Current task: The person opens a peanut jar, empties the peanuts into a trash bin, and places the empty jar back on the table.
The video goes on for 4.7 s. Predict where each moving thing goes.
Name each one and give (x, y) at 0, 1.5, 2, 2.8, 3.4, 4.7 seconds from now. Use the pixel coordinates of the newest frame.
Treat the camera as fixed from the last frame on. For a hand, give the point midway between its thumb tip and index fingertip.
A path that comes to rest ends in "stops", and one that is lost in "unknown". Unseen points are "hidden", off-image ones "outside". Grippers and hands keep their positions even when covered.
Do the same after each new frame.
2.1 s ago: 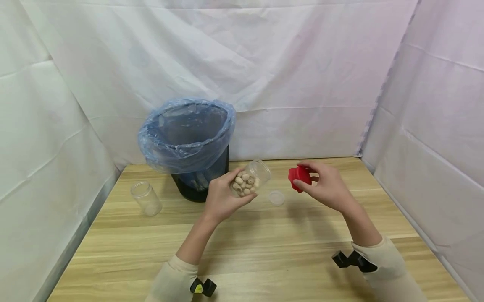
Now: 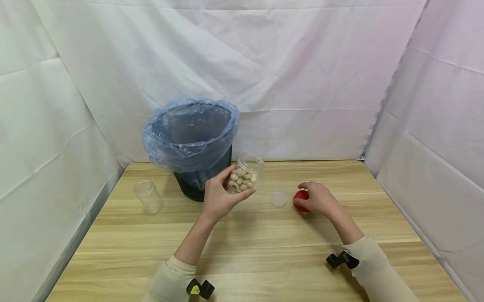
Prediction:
clear plastic jar: (246, 174) (178, 149) (155, 135) (146, 122) (143, 119) (149, 121)
peanuts: (242, 180) (174, 158) (149, 141) (140, 126) (138, 121) (153, 126)
left hand: (247, 178) (180, 157) (155, 141) (142, 129) stops
right hand: (297, 195) (310, 186) stops

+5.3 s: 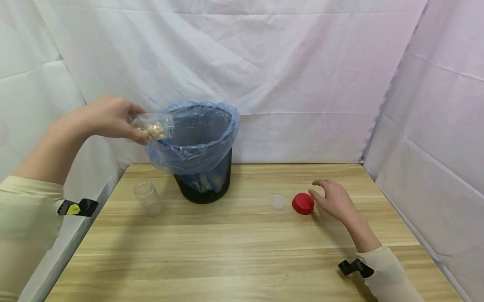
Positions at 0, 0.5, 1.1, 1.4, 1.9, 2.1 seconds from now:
peanuts: (151, 132) (155, 128) (157, 129) (159, 130) (164, 131) (171, 133)

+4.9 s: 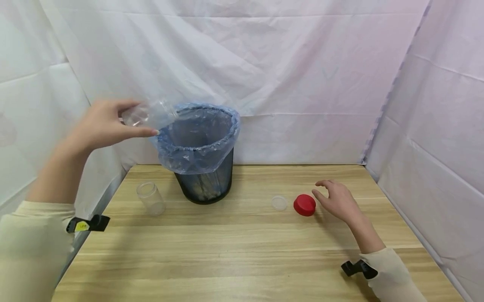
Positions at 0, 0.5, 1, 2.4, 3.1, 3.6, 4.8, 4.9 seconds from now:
clear plastic jar: (150, 116) (134, 119) (124, 136) (155, 192) (172, 204) (178, 207) stops
left hand: (150, 117) (136, 124) (128, 144) (159, 197) (175, 208) (181, 212) stops

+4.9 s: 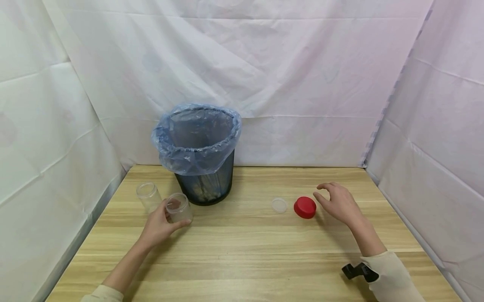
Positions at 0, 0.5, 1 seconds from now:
left hand: (183, 213) (181, 212) (174, 203)

